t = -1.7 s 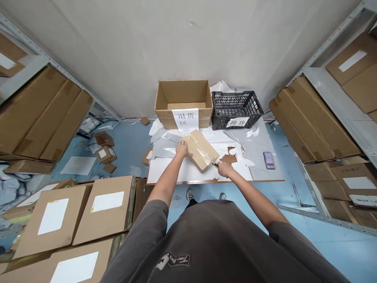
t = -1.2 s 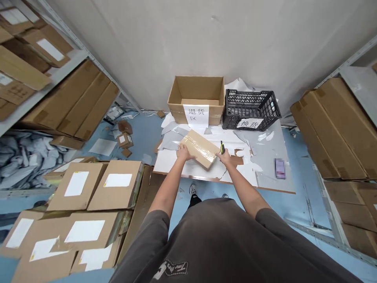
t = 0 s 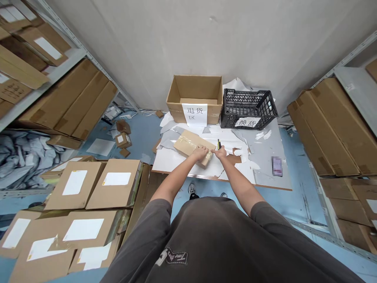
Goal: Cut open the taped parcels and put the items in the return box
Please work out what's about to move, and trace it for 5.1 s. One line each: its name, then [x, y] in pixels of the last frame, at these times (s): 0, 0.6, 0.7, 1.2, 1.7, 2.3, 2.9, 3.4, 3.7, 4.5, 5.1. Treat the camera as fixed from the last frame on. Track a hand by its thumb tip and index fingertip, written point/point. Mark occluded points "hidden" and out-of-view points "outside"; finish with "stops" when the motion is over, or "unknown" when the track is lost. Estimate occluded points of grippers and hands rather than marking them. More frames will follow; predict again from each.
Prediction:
small taped cardboard parcel: [194, 148] [194, 147] [194, 147] [194, 146] [194, 149] [193, 153] [193, 154] [194, 153] [197, 155] [198, 151] [195, 153]
black and yellow utility knife: [219, 145] [218, 160] [217, 161] [217, 161] [222, 161] [220, 159] [222, 156] [220, 147] [219, 141] [210, 140] [221, 148]
right hand: [211, 150]/[218, 147] [216, 159]/[219, 163] [217, 159]/[219, 163] [215, 162]/[218, 166] [222, 158]/[222, 164] [220, 162]/[220, 158] [221, 159]/[221, 156] unknown

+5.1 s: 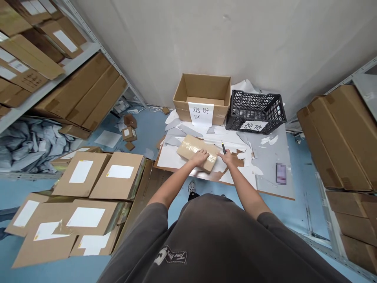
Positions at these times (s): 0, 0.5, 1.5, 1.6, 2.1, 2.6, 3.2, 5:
black and yellow utility knife: [224, 149] [222, 161] [226, 167] [226, 165] [224, 161] [223, 160] [224, 159] [243, 172]
left hand: [204, 167]/[209, 158] [205, 168]/[209, 156] [205, 165]/[207, 155] [206, 159]/[207, 153] [207, 155]/[208, 147] [207, 154]/[207, 148] [206, 155]/[208, 149] [190, 158]/[186, 148]
right hand: [217, 151]/[223, 151] [220, 162]/[224, 165] [222, 166]/[226, 169] [224, 163]/[227, 167] [224, 164]/[223, 161] [224, 162]/[223, 158] [223, 161]/[222, 157] [207, 161]/[209, 154]

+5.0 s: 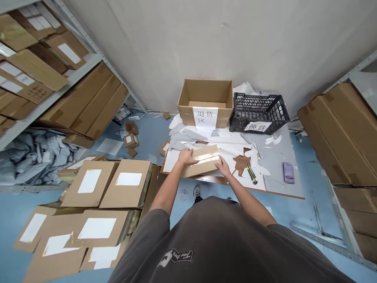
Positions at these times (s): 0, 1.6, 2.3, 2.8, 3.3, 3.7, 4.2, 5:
small taped cardboard parcel: [202, 160] [210, 154] [206, 156] [210, 156] stops
left hand: [198, 161]/[193, 151] [209, 157]/[200, 156] [199, 162]/[200, 155] [203, 159]/[202, 163] [207, 184]/[203, 161] stops
right hand: [214, 163]/[216, 156] [214, 150]/[224, 142] [213, 157]/[219, 145] [227, 158]/[229, 158] unknown

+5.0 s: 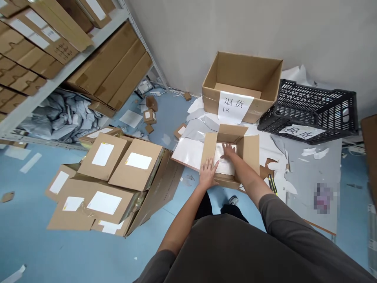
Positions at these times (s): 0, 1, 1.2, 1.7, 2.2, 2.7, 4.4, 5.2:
small taped cardboard parcel: [229, 157] [227, 157] [228, 158] [227, 158] [202, 148] [195, 145] stops
white book with blue and yellow illustration: hidden hidden hidden hidden [250, 148] [239, 160] [234, 160] [234, 160]
white foam wrapping sheet: [225, 160] [226, 162] [230, 164] [251, 167] [261, 156] [247, 163] [251, 166] [243, 171]
left hand: [217, 184]/[218, 161] [217, 183]/[216, 158] [219, 173]/[213, 156] [211, 165]/[203, 149] [185, 154]/[180, 141] [180, 150]/[172, 138] [226, 168]/[221, 164] [226, 167]/[224, 166]
right hand: [220, 158]/[222, 144] [225, 155]/[224, 152] [231, 154]/[232, 153] [248, 148]/[249, 145] [272, 150]/[269, 144] [241, 164]/[238, 160] [266, 168]/[265, 169] [244, 167]/[243, 165]

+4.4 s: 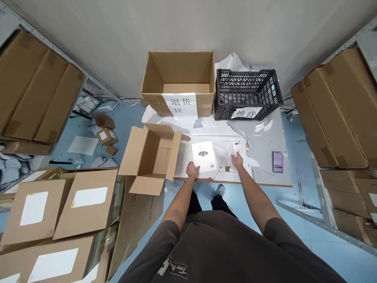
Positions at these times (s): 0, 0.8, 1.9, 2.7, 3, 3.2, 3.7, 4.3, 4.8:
white book with blue and yellow illustration: [204, 156] [204, 157] [211, 143] [207, 140] [208, 145] [207, 145] [210, 139] [208, 148] [213, 143]
white foam wrapping sheet: [217, 158] [210, 161] stops
left hand: [198, 167]/[194, 164] [198, 166]/[196, 165] [198, 159]/[197, 148] [209, 162]/[205, 141] [197, 168]/[200, 147] [197, 168]/[199, 148] [206, 154]/[199, 141] [197, 165]/[200, 145] [200, 153]/[193, 139]
right hand: [232, 154]/[232, 155] [214, 159]/[213, 157] [225, 155]/[223, 146] [214, 159]/[213, 146] [222, 156]/[222, 146] [222, 158]/[222, 148] [218, 157]/[221, 150] [222, 156]/[221, 146] [222, 156]/[223, 145]

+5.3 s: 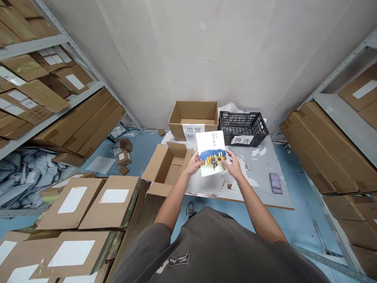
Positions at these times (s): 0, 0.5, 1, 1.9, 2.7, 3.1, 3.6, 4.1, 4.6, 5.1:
white book with blue and yellow illustration: [212, 153] [215, 154] [221, 145] [205, 111] [209, 120] hidden hidden hidden hidden hidden
white foam wrapping sheet: [214, 182] [214, 182] [214, 182] [214, 182] [214, 182] [220, 176] [223, 180] [196, 165] [179, 170] [182, 170]
left hand: [206, 161]/[205, 147] [207, 165]/[206, 148] [210, 156]/[206, 142] [196, 116]/[194, 109] [200, 135]/[197, 130] [211, 173]/[206, 167] [209, 180]/[212, 180] [200, 172]/[204, 170] [161, 190]/[165, 182] [163, 190]/[165, 186]
right hand: [220, 161]/[223, 151] [228, 161]/[229, 155] [233, 150]/[233, 145] [213, 111]/[215, 111] [229, 136]/[229, 133] [238, 168]/[239, 164] [240, 175]/[238, 174] [199, 161]/[200, 156] [172, 171]/[174, 165] [176, 190]/[181, 179]

